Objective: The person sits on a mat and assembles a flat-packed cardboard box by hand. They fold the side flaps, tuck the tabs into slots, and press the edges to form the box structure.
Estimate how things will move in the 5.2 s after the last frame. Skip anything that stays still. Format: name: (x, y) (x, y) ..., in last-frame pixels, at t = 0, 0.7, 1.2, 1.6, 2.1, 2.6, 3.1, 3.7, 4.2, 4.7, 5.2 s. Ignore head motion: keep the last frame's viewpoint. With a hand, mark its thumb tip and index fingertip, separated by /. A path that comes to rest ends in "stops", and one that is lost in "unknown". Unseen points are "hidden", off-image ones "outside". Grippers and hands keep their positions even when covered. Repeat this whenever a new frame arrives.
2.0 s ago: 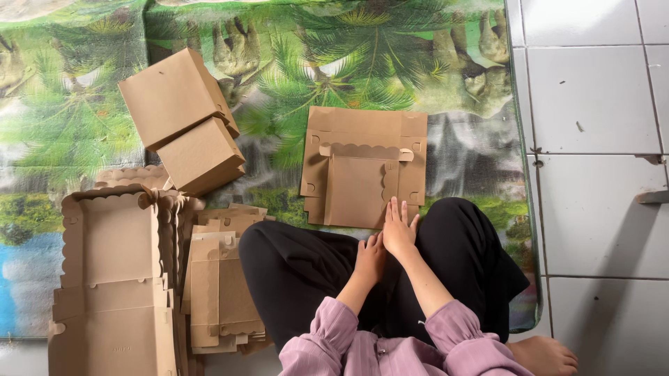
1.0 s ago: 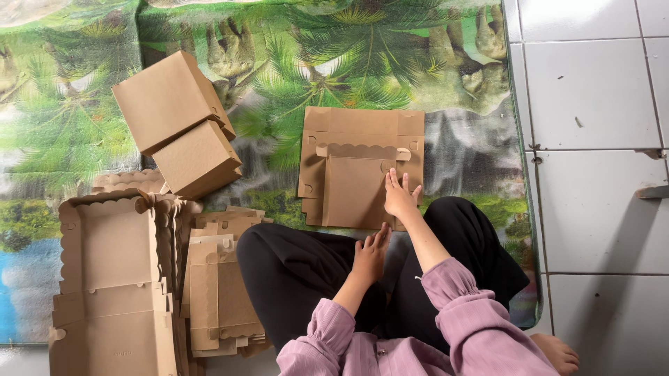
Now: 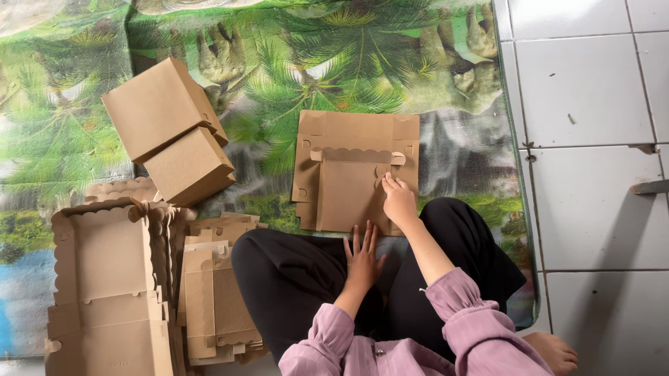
left hand: (384, 258)/(375, 227) (384, 280)/(375, 225) stops
right hand: (391, 198)/(383, 180) (395, 182)/(399, 163) (394, 188)/(390, 160) (392, 185)/(390, 154) (391, 182)/(390, 151) (388, 204)/(389, 172) (378, 220)/(389, 188) (375, 227)/(389, 202) (373, 231)/(384, 211) (380, 209)/(389, 184) (381, 199)/(390, 174)

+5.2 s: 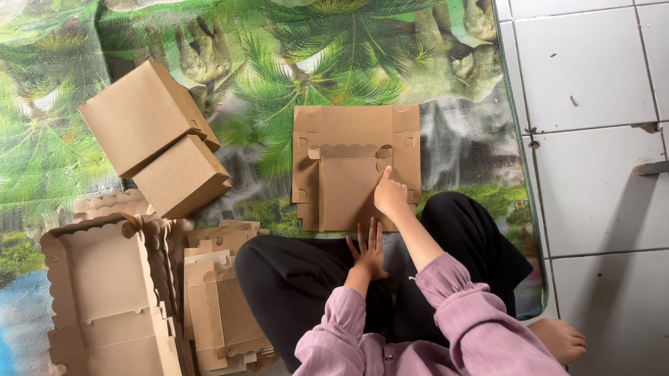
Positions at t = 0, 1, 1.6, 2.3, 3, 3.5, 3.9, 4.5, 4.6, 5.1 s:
left hand: (388, 277)/(379, 223) (388, 274)/(381, 242) (388, 270)/(384, 238) (385, 278)/(377, 229) (385, 269)/(377, 238) (338, 244)/(320, 221) (341, 254)/(326, 226) (362, 243)/(349, 222) (362, 240)/(346, 219) (372, 242)/(345, 214)
right hand: (383, 197)/(390, 169) (311, 196)/(291, 188) (339, 190)/(321, 161) (347, 189)/(326, 169) (370, 240)/(359, 217) (382, 248)/(383, 215) (390, 236)/(399, 209) (383, 225)/(385, 200) (381, 224)/(381, 202) (380, 190)/(376, 166)

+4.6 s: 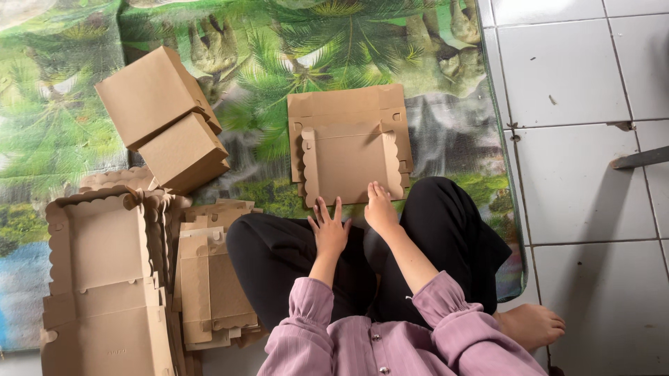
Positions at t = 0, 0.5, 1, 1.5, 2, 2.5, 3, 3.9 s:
right hand: (370, 205)/(371, 185) (370, 173)/(367, 151) (379, 142)/(384, 120) (352, 144)/(345, 119) (355, 159)/(340, 136) (339, 167)/(341, 140) (329, 162)/(318, 137) (374, 168)/(363, 138)

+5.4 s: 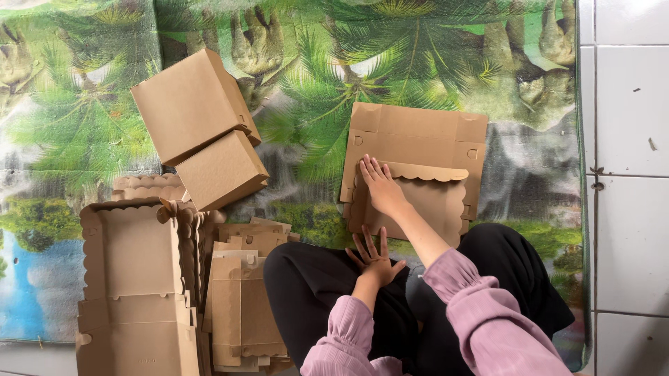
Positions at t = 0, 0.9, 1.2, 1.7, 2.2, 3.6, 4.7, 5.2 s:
right hand: (382, 193)/(363, 164) (449, 200)/(457, 166) (424, 189)/(430, 164) (377, 178)/(375, 155) (392, 199)/(374, 166) (446, 231)/(468, 205) (447, 212)/(446, 178) (449, 221)/(444, 190)

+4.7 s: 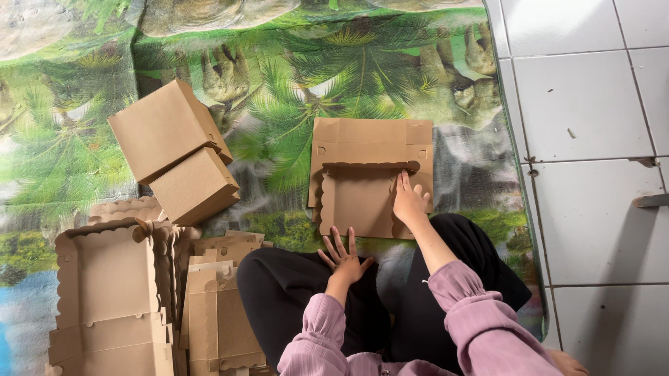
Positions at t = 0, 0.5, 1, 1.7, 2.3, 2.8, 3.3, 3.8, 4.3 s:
left hand: (375, 256)/(350, 227) (374, 256)/(351, 227) (374, 256)/(351, 227) (374, 257)/(351, 228) (374, 257)/(352, 228) (343, 244)/(316, 226) (347, 248)/(340, 225) (353, 255)/(348, 232) (350, 255)/(350, 229)
right hand: (405, 206)/(401, 177) (408, 213)/(401, 187) (406, 238)/(401, 217) (403, 250)/(401, 233) (401, 249)/(400, 232) (404, 255)/(403, 234) (403, 258)/(404, 230) (368, 254)/(341, 232) (357, 233)/(340, 215)

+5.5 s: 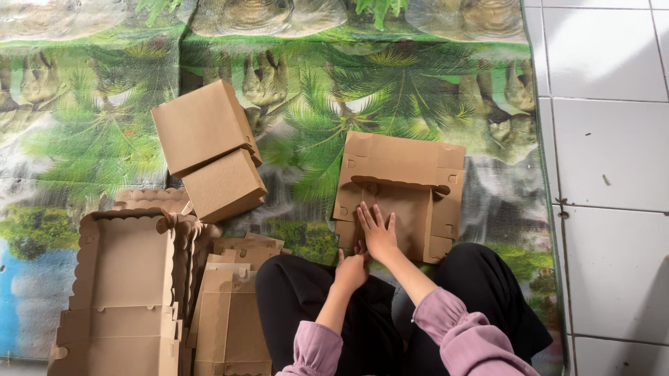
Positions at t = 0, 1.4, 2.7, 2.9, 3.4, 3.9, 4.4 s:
flat brown cardboard box blank with scalloped lid: (398, 196) (404, 216) (408, 195) (409, 197) (402, 196) (397, 191) (400, 185)
left hand: (368, 268)/(370, 261) (375, 261)/(368, 256) (358, 264)/(346, 242) (357, 268)/(348, 247) (369, 268)/(359, 251) (381, 288)/(376, 260) (390, 289)/(401, 263)
right hand: (363, 240)/(360, 209) (423, 269)/(436, 259) (458, 257)/(476, 241) (456, 260)/(475, 245) (437, 274)/(446, 255) (413, 291)/(420, 258) (412, 284)/(417, 254)

